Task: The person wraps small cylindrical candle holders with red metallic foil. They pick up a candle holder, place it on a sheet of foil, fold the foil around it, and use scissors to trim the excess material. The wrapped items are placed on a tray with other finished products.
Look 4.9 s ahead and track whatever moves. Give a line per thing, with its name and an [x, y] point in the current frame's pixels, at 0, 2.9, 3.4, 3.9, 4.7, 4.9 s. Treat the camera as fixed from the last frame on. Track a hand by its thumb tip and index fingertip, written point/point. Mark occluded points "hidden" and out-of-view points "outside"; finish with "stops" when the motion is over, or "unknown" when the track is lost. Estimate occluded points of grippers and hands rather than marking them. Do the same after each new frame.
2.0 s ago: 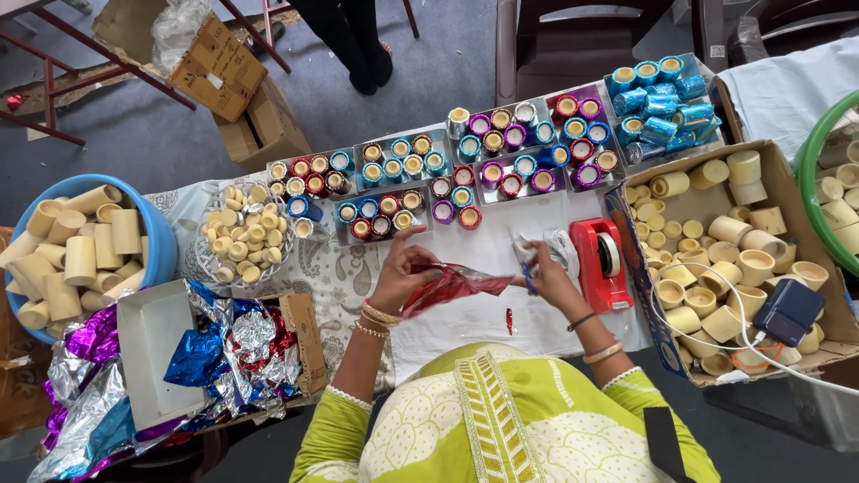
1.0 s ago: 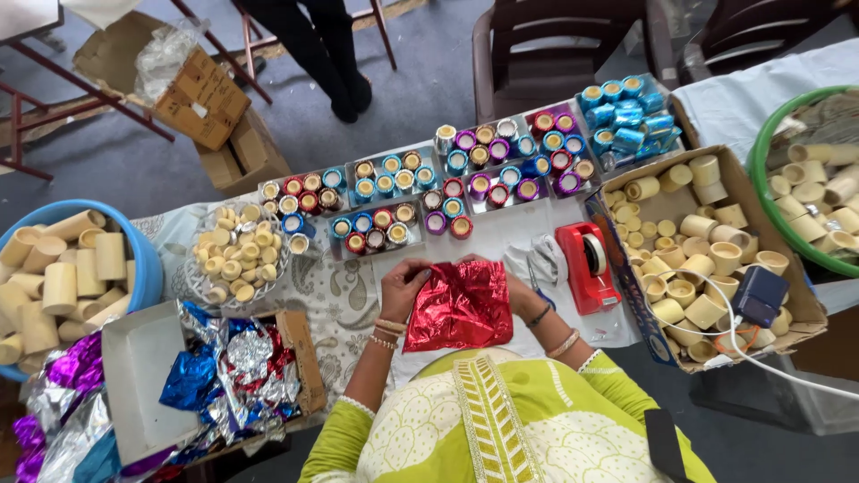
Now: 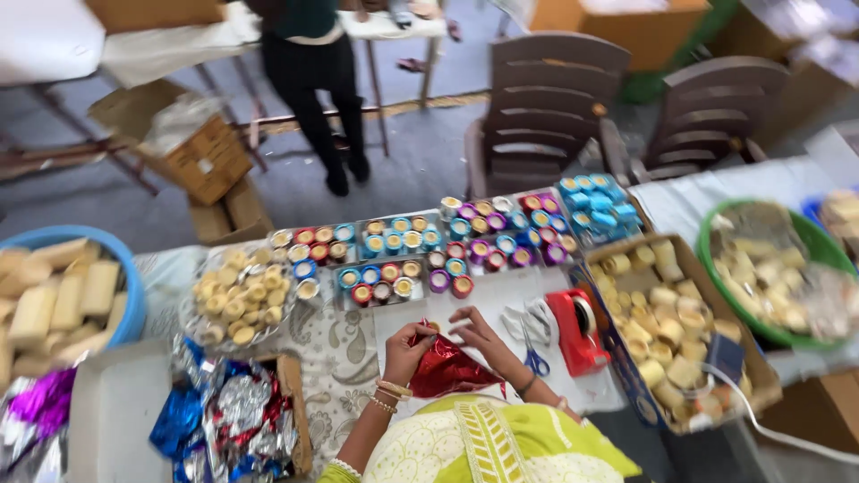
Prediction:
red and silver foil sheet: [450, 366] [468, 352] [466, 352] [462, 344] [440, 332] [435, 321]
right hand: [457, 340]/[454, 322] [472, 344]/[471, 331] [472, 345]/[471, 333] [470, 333]/[469, 320] [467, 309]/[467, 294] [468, 305]/[468, 288]

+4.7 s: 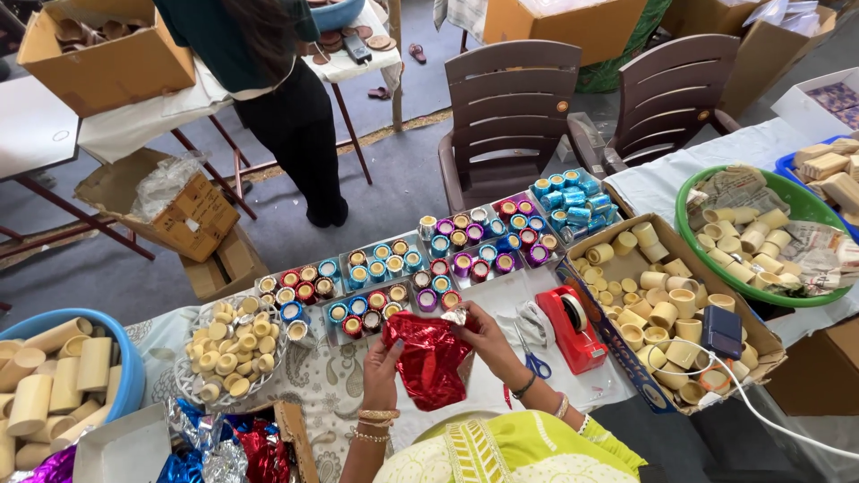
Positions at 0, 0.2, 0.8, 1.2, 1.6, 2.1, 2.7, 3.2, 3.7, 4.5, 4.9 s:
red and silver foil sheet: [429, 356] [423, 346] [409, 338] [415, 325] [421, 330] [420, 341] [432, 357] [446, 327] [455, 371] [464, 378] [467, 377]
left hand: [400, 344]/[403, 334] [387, 341]/[386, 329] [380, 344]/[373, 343] [402, 364]/[399, 337] [389, 361]/[390, 342] [407, 395]/[395, 344] [390, 407]/[383, 365] [324, 397]/[318, 380] [326, 410]/[320, 396] [156, 402]/[146, 393] [76, 436]/[63, 427]
right hand: [452, 328]/[450, 315] [453, 325]/[451, 308] [455, 326]/[454, 323] [454, 330]/[448, 315] [456, 341]/[449, 321] [457, 344]/[451, 329] [462, 354]/[450, 324] [483, 359]/[456, 347] [458, 419]/[440, 394] [470, 403]/[456, 375] [473, 404]/[459, 373]

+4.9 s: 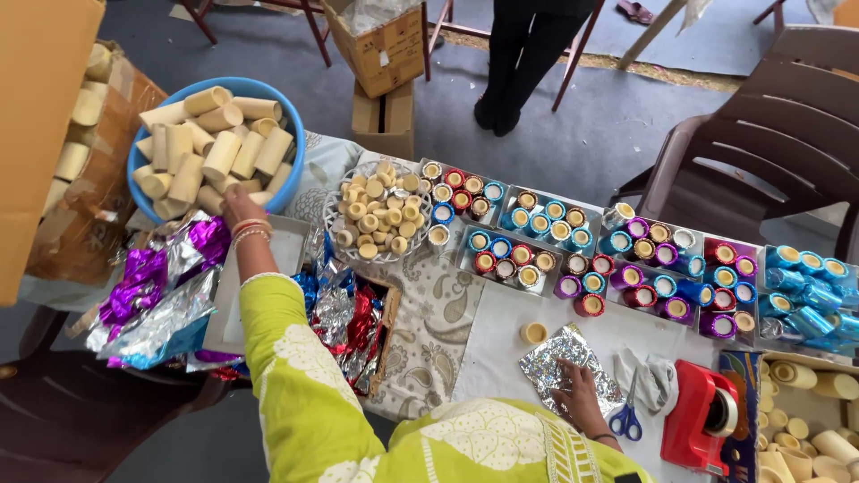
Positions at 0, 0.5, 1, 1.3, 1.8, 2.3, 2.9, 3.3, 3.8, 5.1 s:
red and silver foil sheet: [569, 370] [597, 368] [590, 368] [594, 372] [644, 355] [656, 368] [690, 423] stops
cylindrical wooden candle holder: hidden hidden hidden [249, 155] [488, 287] [563, 349] [557, 359] [551, 349] [557, 347] [604, 368]
white wiping cloth: [647, 380] [647, 380] [647, 380] [647, 380] [647, 380] [647, 380] [647, 380] [635, 369] [597, 356] [611, 371]
left hand: [251, 197]/[245, 184] [249, 215]/[231, 194] [242, 188]/[237, 182] [230, 155]/[229, 150] [461, 286]/[468, 285] [557, 363]/[547, 341] [551, 375]/[545, 355] [550, 369]/[545, 353] [571, 378]/[571, 359] [595, 377]/[614, 357]
right hand: [553, 392]/[558, 358] [558, 399]/[564, 362] [556, 392]/[562, 357] [555, 390]/[560, 356] [553, 369]/[558, 341] [587, 398]/[590, 388] [609, 406]/[616, 394] [642, 376]/[644, 362] [603, 356]/[611, 346] [614, 377]/[612, 365]

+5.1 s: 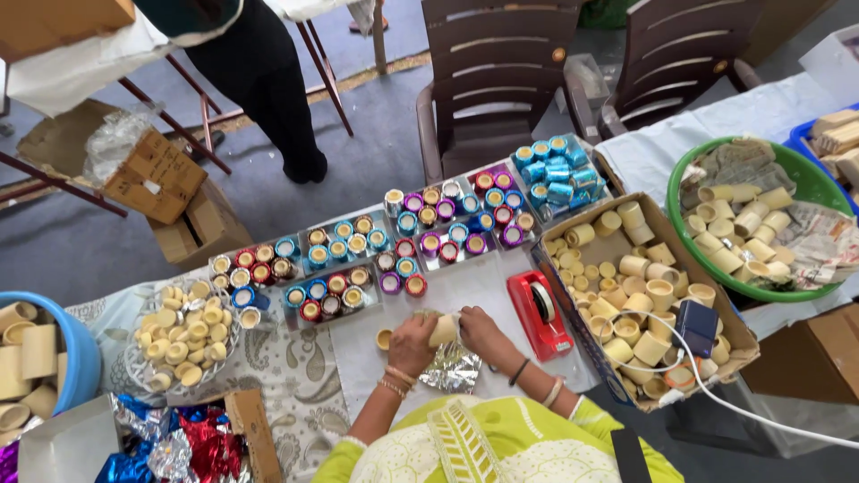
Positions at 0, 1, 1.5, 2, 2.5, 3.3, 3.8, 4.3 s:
red and silver foil sheet: [451, 365] [451, 365] [451, 365] [451, 365] [451, 365] [412, 340] [412, 334] [406, 343]
cylindrical wooden candle holder: [438, 329] [427, 326] [429, 321] [416, 331] [423, 369] [428, 360] [439, 354] [440, 355]
white wiping cloth: [455, 323] [442, 310] [450, 322] [477, 298] stops
left hand: [437, 340]/[438, 315] [422, 316]/[417, 293] [444, 333]/[423, 311] [430, 335]/[412, 308] [431, 361]/[424, 344] [427, 347]/[426, 332] [429, 345]/[430, 329] [431, 343]/[424, 343]
right hand: [462, 326]/[457, 317] [446, 321]/[445, 306] [440, 327]/[426, 322] [470, 303]/[482, 323] [483, 340]/[495, 337] [453, 350]/[458, 320] [453, 334]/[454, 326] [444, 347]/[440, 340]

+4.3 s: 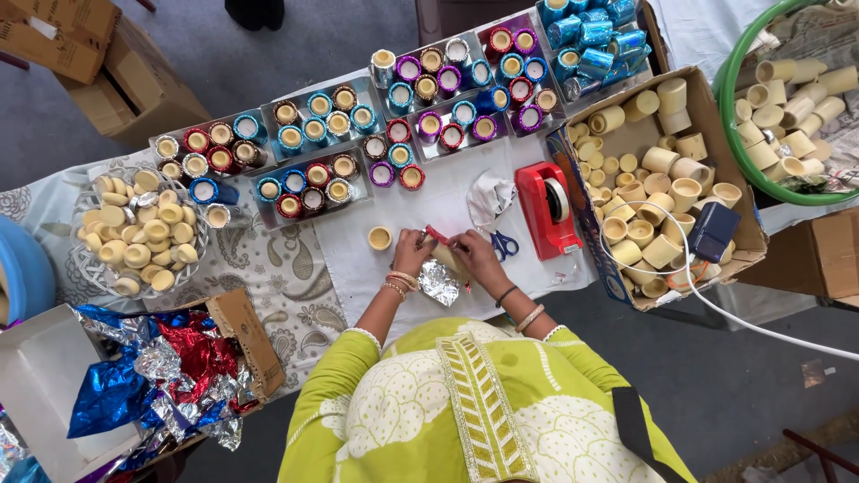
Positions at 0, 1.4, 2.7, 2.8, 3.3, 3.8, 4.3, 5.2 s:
red and silver foil sheet: [442, 266] [442, 250] [446, 254] [447, 254] [447, 251] [450, 251] [454, 244] [459, 250]
cylindrical wooden candle holder: [447, 256] [438, 232] [443, 238] [446, 239] [448, 243] [450, 240] stops
left hand: [435, 242]/[427, 242] [410, 231]/[421, 214] [431, 245]/[429, 240] [432, 246]/[430, 243] [435, 245]/[430, 237] [430, 249]/[420, 234] [435, 261]/[447, 241] [433, 261]/[448, 242]
right hand: [454, 250]/[450, 243] [457, 240]/[446, 229] [455, 225]/[453, 220] [456, 222]/[453, 218] [456, 235]/[454, 231] [466, 256]/[457, 246] [469, 260]/[457, 247] [485, 242]/[489, 247]

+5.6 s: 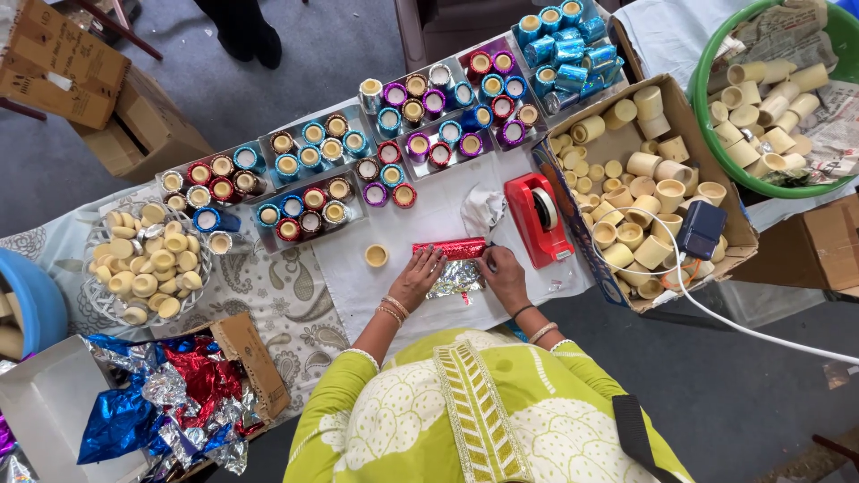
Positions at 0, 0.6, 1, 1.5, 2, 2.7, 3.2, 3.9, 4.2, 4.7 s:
left hand: [428, 276]/[444, 256] [429, 277]/[443, 255] [439, 275]/[442, 257] [434, 257]/[437, 251] [435, 276]/[441, 268] [433, 269]/[439, 261] [436, 251]/[433, 245] [430, 249]/[429, 240] [430, 248]/[427, 238] [424, 244]/[426, 237]
right hand: [479, 259]/[488, 257] [473, 287]/[470, 277] [471, 257]/[474, 253] [465, 262]/[466, 248] [467, 263]/[461, 255] [471, 262]/[461, 254] [467, 249]/[461, 240] [463, 244]/[460, 238] stops

